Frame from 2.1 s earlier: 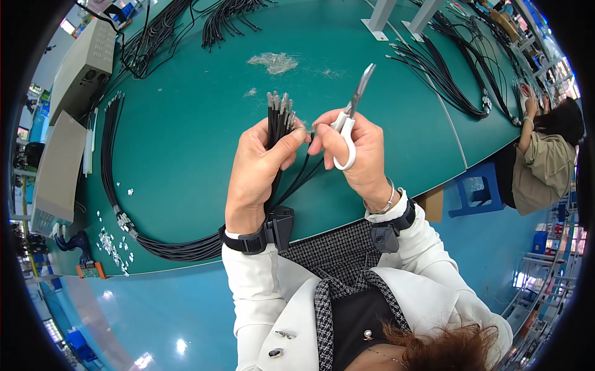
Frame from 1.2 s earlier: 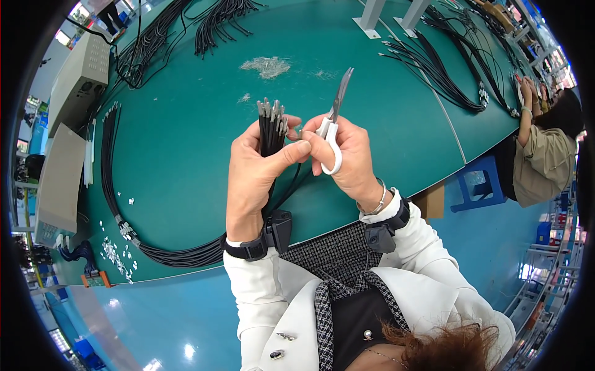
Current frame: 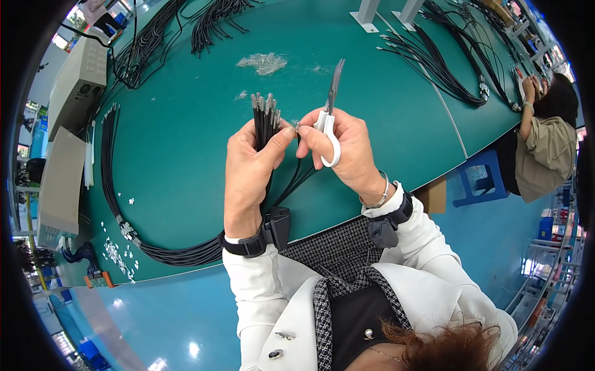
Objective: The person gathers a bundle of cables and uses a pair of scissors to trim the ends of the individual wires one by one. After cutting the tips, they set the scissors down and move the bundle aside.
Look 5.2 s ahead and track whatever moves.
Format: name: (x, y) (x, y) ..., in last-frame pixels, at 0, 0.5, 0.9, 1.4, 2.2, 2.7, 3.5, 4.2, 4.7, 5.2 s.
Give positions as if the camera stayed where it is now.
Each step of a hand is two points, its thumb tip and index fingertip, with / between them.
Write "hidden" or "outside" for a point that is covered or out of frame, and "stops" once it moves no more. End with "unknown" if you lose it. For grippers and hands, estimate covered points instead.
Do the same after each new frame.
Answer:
bundle of black cables: (265, 130) (268, 131) (270, 130) (272, 130) (280, 131) (282, 126) (274, 125) (278, 131) (268, 129) (266, 119)
white-handled scissors: (328, 115) (329, 117) (330, 119) (338, 113) (334, 144) (331, 119) (339, 123) (344, 114) (340, 112) (332, 100)
left hand: (291, 128)/(287, 131) (296, 126)/(291, 126) (296, 132)/(293, 134) (293, 135)/(293, 137) (298, 136)/(298, 140) (301, 132)/(300, 137) (294, 129)/(295, 133) (298, 134)/(298, 138) (292, 130)/(293, 130) (301, 113)/(299, 116)

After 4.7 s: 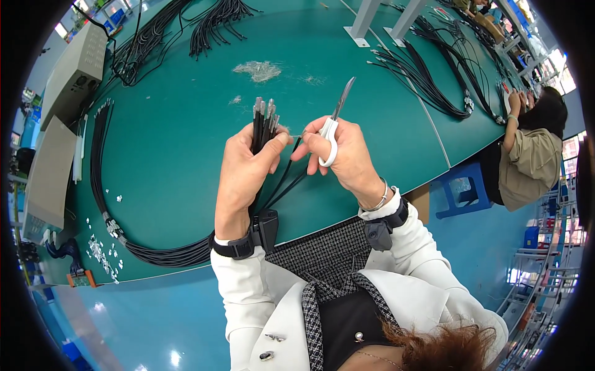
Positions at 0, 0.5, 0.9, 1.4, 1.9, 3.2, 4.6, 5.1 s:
bundle of black cables: (263, 134) (263, 123) (274, 111) (279, 121) (271, 118) (275, 129) (279, 125) (279, 124)
white-handled scissors: (332, 122) (325, 110) (348, 106) (337, 122) (350, 106) (324, 117) (319, 166) (318, 165)
left hand: (286, 136)/(286, 136) (295, 120)/(293, 123) (298, 108)/(294, 122) (306, 119)/(302, 135) (297, 120)/(296, 128) (301, 130)/(299, 144) (301, 126)/(301, 133) (300, 127)/(302, 133)
right hand: (306, 135)/(304, 137) (300, 118)/(300, 119) (322, 111)/(319, 109) (312, 126)/(314, 123) (326, 114)/(320, 119) (308, 134)/(309, 137) (307, 179)/(311, 196) (303, 177)/(311, 194)

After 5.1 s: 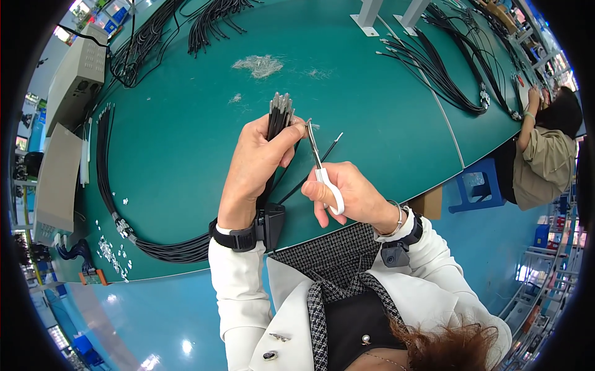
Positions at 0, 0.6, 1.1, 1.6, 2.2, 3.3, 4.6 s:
white-handled scissors: (320, 169) (321, 166) (333, 173) (338, 169) (342, 168) (330, 166) (343, 147)
right hand: (303, 182)/(313, 199) (305, 181)/(318, 198) (321, 191)/(332, 204) (328, 189)/(343, 199) (341, 185)/(349, 199) (316, 180)/(332, 194) (325, 162)/(332, 177)

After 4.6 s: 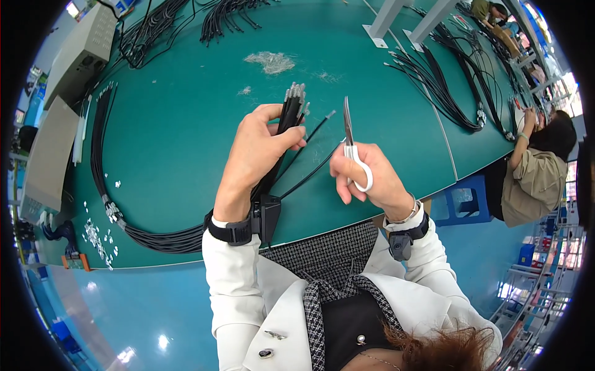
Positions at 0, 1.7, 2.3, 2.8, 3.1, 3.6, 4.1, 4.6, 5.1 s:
bundle of black cables: (290, 115) (277, 116) (279, 116) (284, 117) (282, 116) (285, 116) (294, 123) (292, 121) (286, 119)
white-handled scissors: (351, 147) (340, 131) (340, 133) (340, 131) (339, 132) (360, 123) (362, 119) (359, 122) (341, 166)
left hand: (305, 126)/(301, 126) (304, 130)/(301, 128) (307, 128)/(304, 130) (308, 125)/(305, 128) (306, 128)/(302, 134) (307, 127)/(304, 135) (315, 135)/(312, 134) (315, 136)/(312, 134) (309, 133)/(308, 127)
right hand: (333, 160)/(336, 175) (314, 144)/(308, 141) (312, 146)/(307, 141) (312, 143)/(309, 140) (310, 145)/(308, 143) (330, 128)/(325, 128) (332, 125)/(327, 127) (333, 128)/(326, 126) (345, 174)/(324, 202)

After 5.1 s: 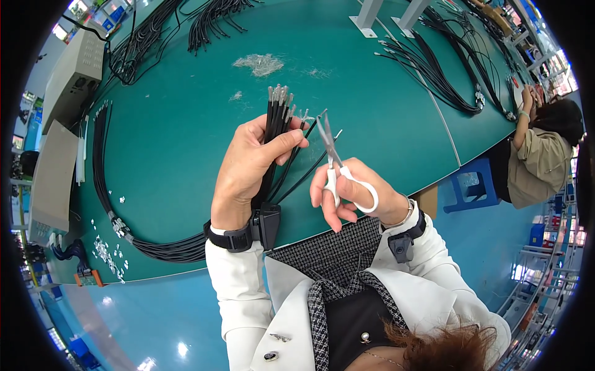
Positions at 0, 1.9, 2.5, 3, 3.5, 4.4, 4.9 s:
right hand: (339, 172)/(322, 201) (333, 174)/(324, 210) (338, 166)/(326, 202) (336, 177)/(328, 209) (335, 175)/(329, 208) (330, 180)/(330, 207) (323, 177)/(329, 203)

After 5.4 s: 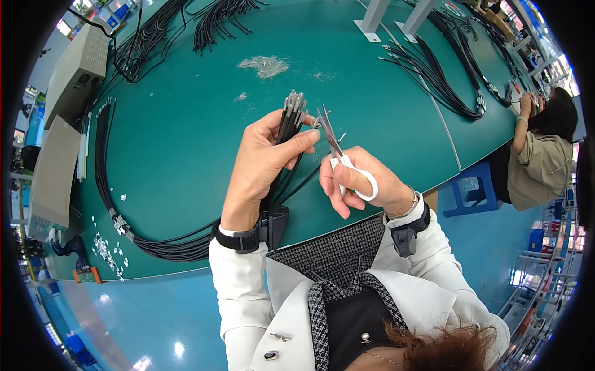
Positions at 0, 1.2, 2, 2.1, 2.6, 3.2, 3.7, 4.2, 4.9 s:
white-handled scissors: (339, 157) (344, 116) (352, 113) (353, 113) (351, 121) (354, 119) (356, 118) stops
right hand: (330, 165)/(333, 194) (314, 125)/(313, 122) (324, 123)/(319, 127) (325, 123)/(320, 127) (322, 128)/(320, 130) (324, 127)/(320, 129) (326, 125)/(320, 127) stops

